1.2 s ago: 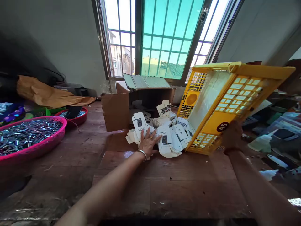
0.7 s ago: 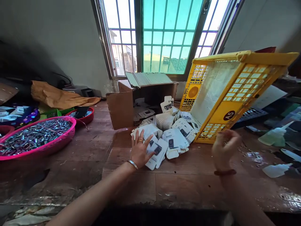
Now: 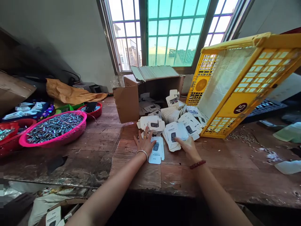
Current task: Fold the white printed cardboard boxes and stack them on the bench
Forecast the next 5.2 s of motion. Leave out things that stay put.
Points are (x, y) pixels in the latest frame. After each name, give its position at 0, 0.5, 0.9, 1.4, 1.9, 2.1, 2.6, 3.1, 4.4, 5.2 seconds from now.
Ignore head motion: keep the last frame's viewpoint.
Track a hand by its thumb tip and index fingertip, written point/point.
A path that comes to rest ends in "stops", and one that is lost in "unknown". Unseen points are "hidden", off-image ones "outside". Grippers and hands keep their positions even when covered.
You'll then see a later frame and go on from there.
thick stack of flat white printed boxes: (176, 135) (181, 150) (180, 152) (180, 153) (185, 159) (184, 161) (172, 133) (174, 141) stops
single white printed cardboard box: hidden hidden hidden hidden (170, 148) (163, 152) (140, 186) (135, 201) outside outside
small bunch of flat white printed boxes: (156, 149) (156, 143) (153, 140) stops
left hand: (154, 140)/(153, 130) (154, 136)/(152, 126) (161, 159)/(164, 151) (174, 168)/(180, 148) (169, 162)/(167, 141) (163, 165)/(155, 145) (142, 183)/(143, 178) (133, 203)/(140, 189) outside outside/(126, 220)
right hand: (174, 137)/(178, 133) (184, 147)/(185, 145) (187, 151)/(190, 142) (192, 160)/(190, 154) (200, 154)/(197, 153) (191, 161)/(200, 148) (172, 143)/(174, 132) (146, 182)/(144, 179) (127, 219)/(129, 205) outside/(134, 222)

